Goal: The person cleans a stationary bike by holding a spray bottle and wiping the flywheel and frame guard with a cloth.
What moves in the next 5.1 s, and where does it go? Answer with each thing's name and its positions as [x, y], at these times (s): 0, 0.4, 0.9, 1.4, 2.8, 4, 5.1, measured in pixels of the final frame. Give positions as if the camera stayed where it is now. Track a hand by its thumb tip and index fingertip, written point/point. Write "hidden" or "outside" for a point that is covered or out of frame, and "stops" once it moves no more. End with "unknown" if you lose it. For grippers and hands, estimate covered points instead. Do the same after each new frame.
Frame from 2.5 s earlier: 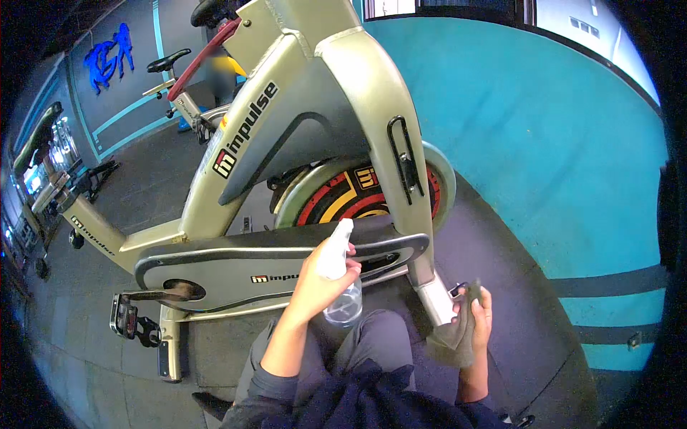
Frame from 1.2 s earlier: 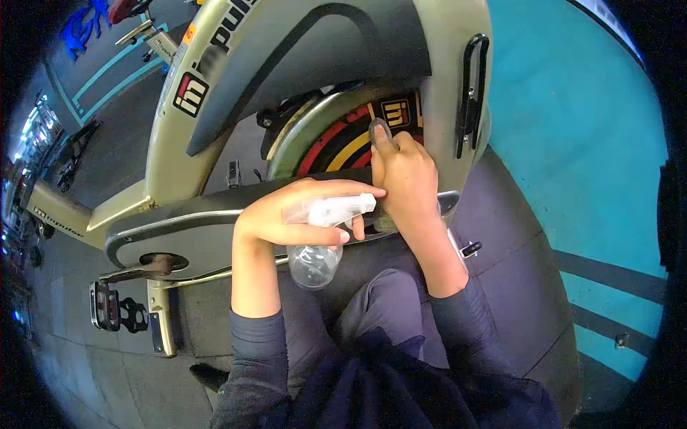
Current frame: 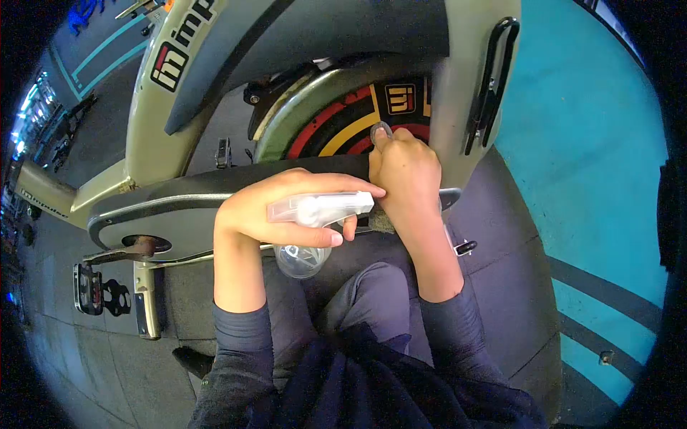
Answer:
gray cleaning cloth: [379, 212] [376, 209] [378, 211] [376, 211] [375, 212] [379, 215] [426, 202]
right hand: [382, 144]/[384, 135] [375, 136]/[377, 111] [376, 137]/[378, 110] [375, 137]/[377, 110] [378, 139]/[379, 110] [378, 141]/[386, 107] [380, 131]/[398, 96]

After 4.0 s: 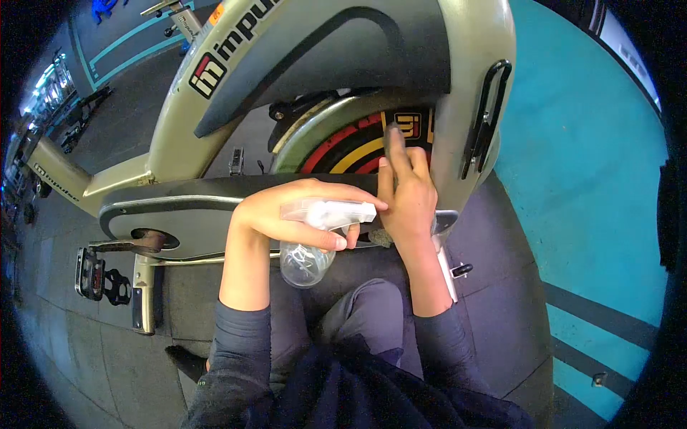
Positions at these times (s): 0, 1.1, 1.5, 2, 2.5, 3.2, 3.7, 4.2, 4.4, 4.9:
gray cleaning cloth: [381, 230] [424, 220] [389, 153] [427, 215] [394, 151] [393, 152] [381, 226] [431, 218] stops
right hand: [385, 163]/[394, 133] [387, 154]/[405, 123] [379, 165]/[397, 130] [389, 141]/[428, 113] [384, 165]/[408, 130] [386, 168]/[405, 131] [390, 165]/[413, 128] [396, 158]/[425, 129] [390, 165]/[413, 127] [392, 159]/[422, 129]

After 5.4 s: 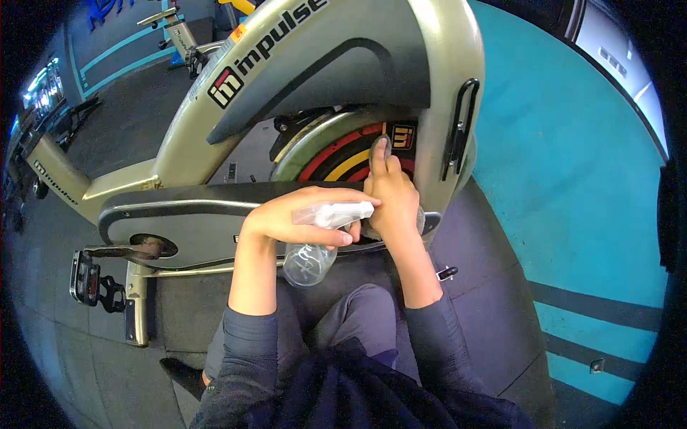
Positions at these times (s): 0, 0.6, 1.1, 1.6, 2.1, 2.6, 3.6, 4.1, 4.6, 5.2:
clear spray bottle: [310, 249] [318, 239] [311, 242] [311, 241] [309, 241] [321, 227] [301, 243] [304, 242] stops
gray cleaning cloth: [371, 225] [368, 219] [373, 225] [372, 225] [368, 219] [367, 221] [369, 223] [366, 223] [361, 215] [355, 214]
red and yellow striped flywheel: [348, 156] [348, 156] [348, 156] [348, 156] [348, 156] [370, 144] [359, 151] [357, 154] stops
left hand: [346, 245]/[378, 207] [332, 189]/[341, 147] [331, 191]/[335, 129] [323, 182]/[328, 134] [325, 186]/[330, 142] [345, 164]/[355, 116] [319, 180]/[334, 143] [325, 178]/[335, 137] stops
right hand: [372, 178]/[385, 140] [380, 168]/[408, 142] [379, 182]/[381, 145] [383, 175]/[402, 144] [379, 171]/[399, 141] [378, 174]/[378, 147] [380, 181]/[388, 143] [376, 178]/[381, 144] [380, 166]/[406, 140] [372, 164]/[404, 137]

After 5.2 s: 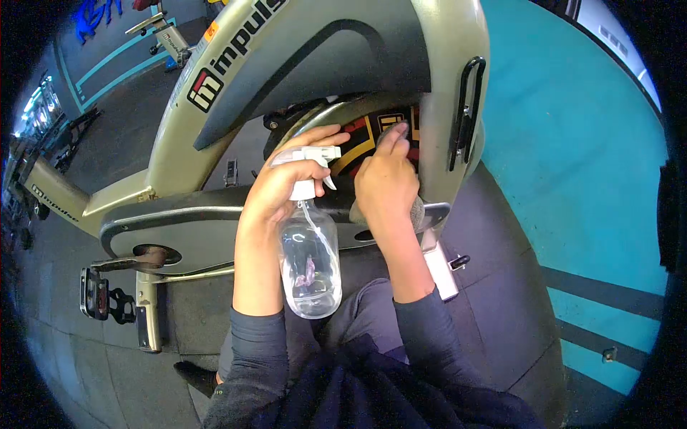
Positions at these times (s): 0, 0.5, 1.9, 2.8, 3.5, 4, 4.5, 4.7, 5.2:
gray cleaning cloth: [359, 210] [350, 212] [357, 210] [357, 210] [351, 215] [343, 205] [359, 186] [360, 194] [361, 202]
right hand: [374, 156]/[406, 126] [366, 158]/[397, 128] [375, 155]/[409, 132] [373, 155]/[411, 134] [361, 159]/[401, 135] [354, 152]/[390, 115] [384, 129]/[426, 109] [381, 144]/[417, 113] [380, 153]/[416, 129]

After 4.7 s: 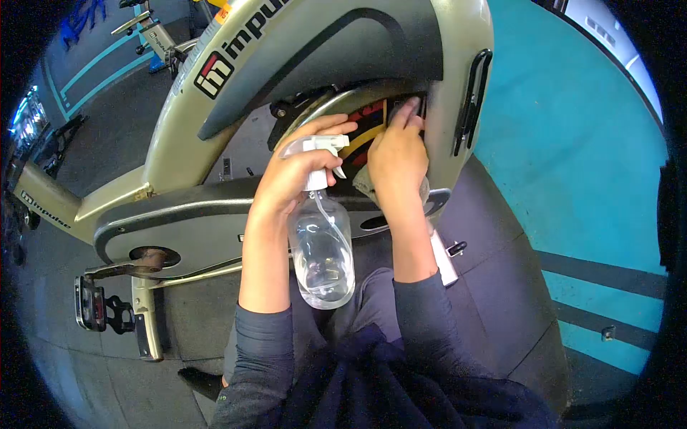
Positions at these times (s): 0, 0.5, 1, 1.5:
gray cleaning cloth: [365, 182] [365, 190] [356, 215] [374, 203]
right hand: [384, 132]/[419, 101] [383, 141]/[417, 117] [357, 163]/[383, 131] [382, 149]/[413, 135]

